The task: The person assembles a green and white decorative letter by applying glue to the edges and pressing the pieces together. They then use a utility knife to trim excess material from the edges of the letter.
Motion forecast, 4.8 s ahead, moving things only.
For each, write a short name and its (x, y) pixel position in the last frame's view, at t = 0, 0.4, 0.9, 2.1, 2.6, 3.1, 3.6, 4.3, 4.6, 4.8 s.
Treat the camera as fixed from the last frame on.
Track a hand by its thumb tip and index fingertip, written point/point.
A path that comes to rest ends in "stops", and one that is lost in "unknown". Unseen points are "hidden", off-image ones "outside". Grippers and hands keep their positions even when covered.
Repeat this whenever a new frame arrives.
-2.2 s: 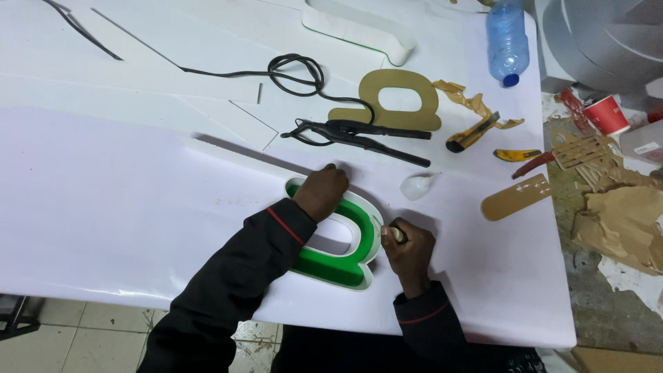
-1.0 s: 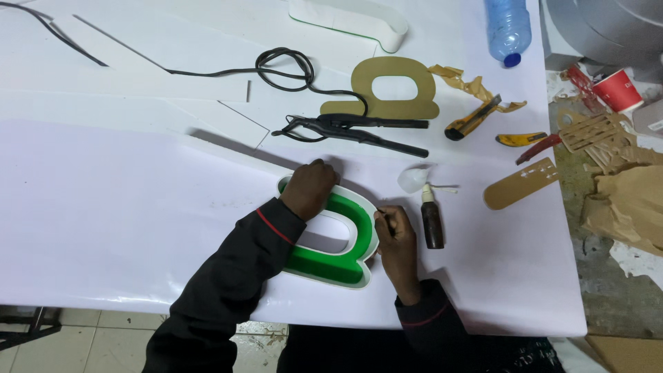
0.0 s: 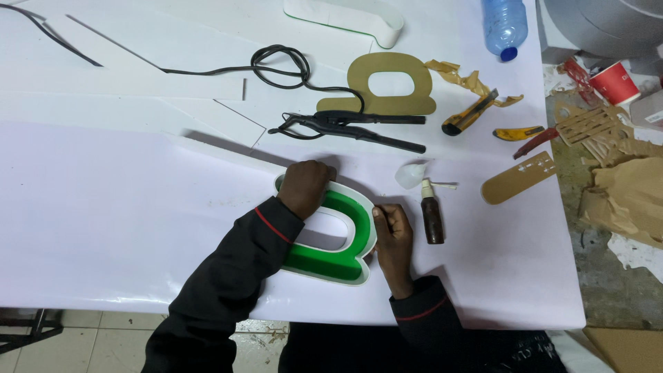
green and white channel letter: (327, 228) (328, 227) (329, 227) (340, 180) (335, 198) (349, 204) (354, 199) (345, 219) stops
left hand: (321, 184)/(329, 180) (321, 184)/(326, 177) (321, 184)/(332, 175) (336, 153)/(338, 156) (333, 203)/(338, 194) (327, 195)/(343, 179) (338, 192)/(350, 182) (351, 237)/(341, 197) (345, 235)/(342, 200) (347, 234)/(346, 198)
right hand: (379, 212)/(376, 212) (395, 210)/(377, 210) (389, 209)/(376, 209) (370, 215)/(381, 182) (379, 230)/(392, 185) (362, 223)/(362, 191) (366, 217)/(366, 186) (365, 242)/(363, 206) (364, 245)/(358, 211) (366, 241)/(364, 208)

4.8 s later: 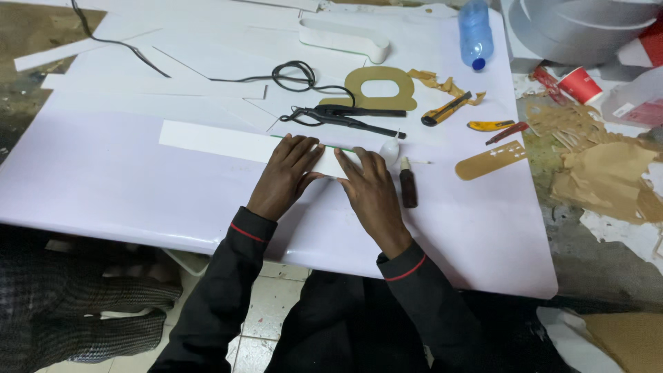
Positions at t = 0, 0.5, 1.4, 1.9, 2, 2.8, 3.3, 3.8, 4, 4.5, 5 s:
green and white channel letter: (325, 162) (324, 165) (319, 175) (318, 167) (321, 164) (351, 208) (351, 215) (350, 206) (350, 203) stops
yellow and black utility knife: (445, 110) (445, 110) (445, 110) (445, 110) (445, 110) (447, 110) (423, 170) (382, 159) (377, 158) (363, 162) (354, 164)
left hand: (325, 171)/(325, 144) (323, 176)/(320, 148) (317, 190)/(317, 162) (307, 175)/(315, 153) (309, 167)/(319, 147) (334, 178)/(336, 173) (324, 189)/(331, 185) (334, 175)/(341, 175) (337, 172)/(339, 172) stops
right hand: (339, 177)/(335, 147) (334, 187)/(360, 145) (332, 194)/(334, 158) (334, 184)/(339, 148) (336, 178)/(346, 144) (448, 129)/(433, 110) (423, 168)/(438, 168) (388, 159)/(398, 154) (375, 154)/(379, 150) (362, 155)/(367, 155) (354, 159)/(359, 157)

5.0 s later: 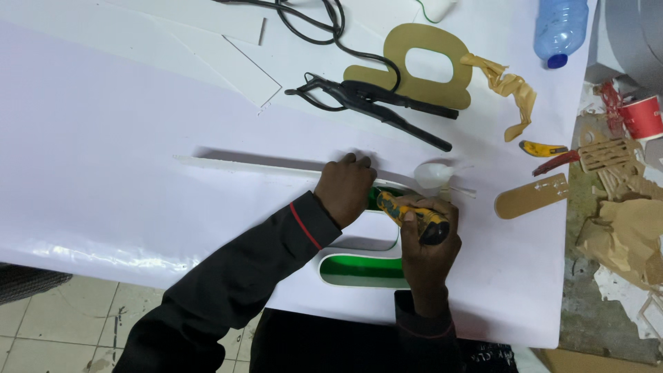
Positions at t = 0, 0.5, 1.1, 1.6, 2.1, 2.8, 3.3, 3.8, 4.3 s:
right hand: (412, 207)/(420, 206) (412, 210)/(413, 208) (422, 218)/(423, 214) (415, 212)/(414, 210) (411, 211)/(413, 210) (416, 208)/(416, 206) (416, 206)/(417, 206) (420, 207)/(421, 210) (427, 210)/(430, 210)

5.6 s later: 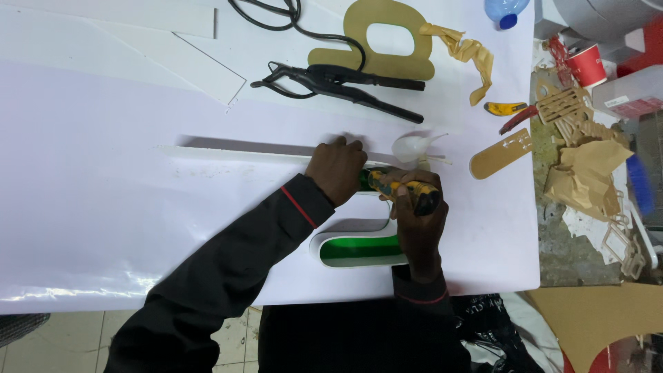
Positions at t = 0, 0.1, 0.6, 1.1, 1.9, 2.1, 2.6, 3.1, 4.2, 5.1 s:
yellow and black utility knife: (402, 189) (402, 188) (403, 185) (408, 187) (439, 202) (415, 192) (400, 188) (419, 197) (400, 188) (412, 191)
right hand: (404, 186)/(406, 186) (405, 186)/(406, 186) (404, 184)/(403, 182) (405, 183)/(405, 179) (441, 193)/(446, 197) (417, 188)/(419, 188) (401, 185)/(401, 185) (414, 187)/(415, 185) (399, 186)/(400, 185) (414, 183)/(412, 184)

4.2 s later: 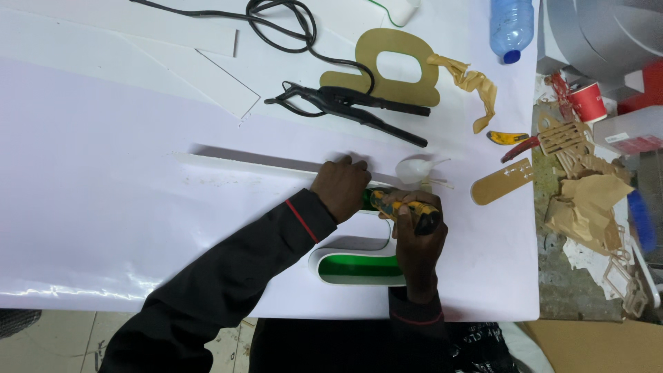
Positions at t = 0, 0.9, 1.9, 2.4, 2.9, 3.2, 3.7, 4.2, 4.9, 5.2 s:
yellow and black utility knife: (405, 209) (416, 213) (452, 232) (412, 211) (407, 212) (410, 211) (444, 227) (408, 210) (421, 224) (421, 224)
right hand: (404, 207)/(405, 206) (419, 205)/(418, 206) (465, 237)/(469, 233) (414, 208)/(413, 207) (407, 205)/(407, 205) (411, 205)/(411, 204) (455, 227)/(457, 226) (410, 206)/(409, 205) (411, 218)/(414, 210) (417, 221)/(420, 215)

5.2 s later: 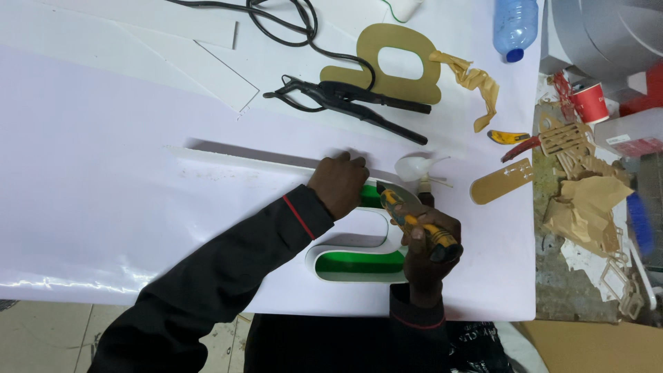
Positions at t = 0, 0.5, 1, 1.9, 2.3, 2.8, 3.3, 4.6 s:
yellow and black utility knife: (418, 222) (423, 224) (411, 218) (430, 224) (422, 226) (415, 221) (460, 271) (407, 223)
right hand: (415, 219)/(418, 213) (424, 228)/(428, 224) (412, 214)/(413, 210) (431, 231)/(433, 228) (419, 222)/(424, 218) (419, 220)/(422, 214) (487, 296)/(500, 303) (403, 221)/(412, 220)

